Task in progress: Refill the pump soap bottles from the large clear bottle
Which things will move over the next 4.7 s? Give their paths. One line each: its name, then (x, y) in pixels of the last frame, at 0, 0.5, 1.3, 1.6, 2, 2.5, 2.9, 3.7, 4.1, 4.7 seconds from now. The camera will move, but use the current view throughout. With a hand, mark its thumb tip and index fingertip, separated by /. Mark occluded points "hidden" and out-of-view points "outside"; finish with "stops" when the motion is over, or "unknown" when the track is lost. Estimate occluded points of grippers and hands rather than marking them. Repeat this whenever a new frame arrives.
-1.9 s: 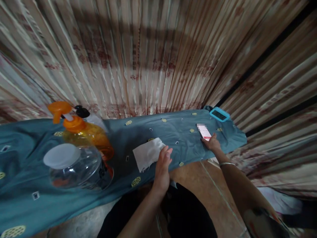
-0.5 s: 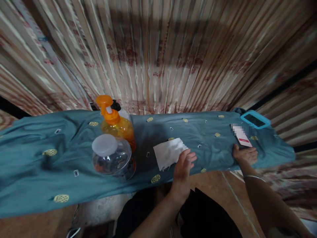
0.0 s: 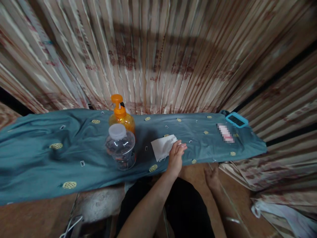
large clear bottle: (121, 148) (121, 148) (121, 142) (125, 143) (146, 141) (145, 143) (147, 141) (149, 140) stops
white bottle cap: (117, 131) (117, 131) (119, 128) (124, 130) (149, 129) hidden hidden (148, 130) (146, 130) (188, 139)
left hand: (183, 144)/(183, 141) (188, 155)/(185, 158) (137, 149)/(111, 139) (137, 149)/(117, 140) (154, 150)/(138, 136) (155, 148)/(139, 136) (155, 149)/(139, 135) (155, 149)/(142, 134) stops

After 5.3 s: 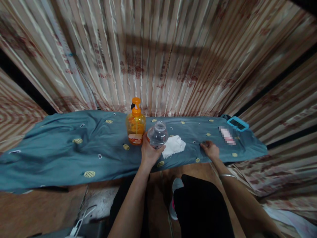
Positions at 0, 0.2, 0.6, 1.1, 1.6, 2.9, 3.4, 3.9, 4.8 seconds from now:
white bottle cap: (202, 145) (206, 145) (207, 145) (209, 144) stops
orange soap bottle: (136, 127) (136, 127) (136, 127) (139, 126) hidden (184, 130) (182, 131) stops
orange pump head with tube: (136, 108) (136, 108) (136, 108) (142, 106) hidden (193, 116) stops
left hand: (163, 146)/(150, 132) (163, 146)/(150, 131) (163, 146)/(150, 132) (164, 146)/(150, 132) (163, 147)/(147, 131) (187, 140)/(177, 128) stops
right hand: (201, 144)/(203, 142) (204, 144)/(207, 142) (158, 116)/(158, 110) (135, 113)/(140, 113) unknown

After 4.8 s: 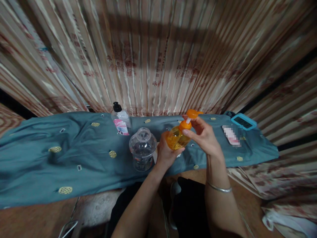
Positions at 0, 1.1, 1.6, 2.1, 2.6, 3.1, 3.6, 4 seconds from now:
orange pump head with tube: (187, 123) (187, 123) (188, 123) (194, 121) (220, 114) (221, 114) (223, 114) (235, 113)
right hand: (182, 131)/(185, 122) (182, 131)/(185, 124) (181, 131)/(186, 124) (185, 127)/(188, 121) (211, 117)/(211, 113) (212, 118)/(212, 113) (213, 118)/(214, 114) (230, 117)/(228, 110)

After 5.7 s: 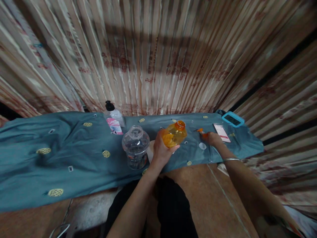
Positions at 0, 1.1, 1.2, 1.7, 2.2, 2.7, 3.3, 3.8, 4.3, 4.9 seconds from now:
large clear bottle: (136, 147) (136, 147) (136, 147) (136, 147) (136, 147) (139, 147) (183, 157) (200, 158) (197, 151) (191, 151)
orange soap bottle: (174, 134) (170, 139) (169, 138) (174, 142) (173, 146) (173, 146) (173, 146) (173, 146) (169, 131) (164, 132)
left hand: (176, 146)/(166, 132) (171, 144)/(161, 129) (171, 143)/(160, 127) (178, 165)/(161, 141) (145, 157)/(116, 139) (148, 154)/(132, 140) (211, 184)/(181, 151) (184, 154)/(168, 129) (171, 143)/(160, 124) (165, 142)/(158, 128)
right hand: (201, 137)/(205, 136) (163, 146)/(166, 138) (162, 145)/(165, 137) (163, 146)/(165, 138) (168, 153)/(175, 138) (154, 171)/(154, 165) (187, 162)/(171, 169) (209, 171)/(189, 166) (210, 167)/(190, 160) (206, 166)/(190, 162)

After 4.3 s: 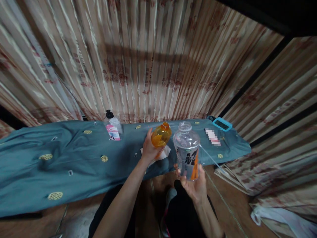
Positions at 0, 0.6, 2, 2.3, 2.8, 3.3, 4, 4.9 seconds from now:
large clear bottle: (187, 151) (181, 152) (185, 156) (185, 158) (190, 164) (190, 166) (194, 167) (194, 167)
left hand: (165, 146)/(155, 129) (159, 145)/(152, 132) (161, 148)/(155, 135) stops
right hand: (197, 165)/(182, 161) (194, 164)/(182, 163) (200, 169)/(189, 166) (201, 173)/(189, 170) (211, 189)/(198, 180) (208, 192)/(199, 183) (210, 198)/(203, 188) (212, 203)/(204, 189)

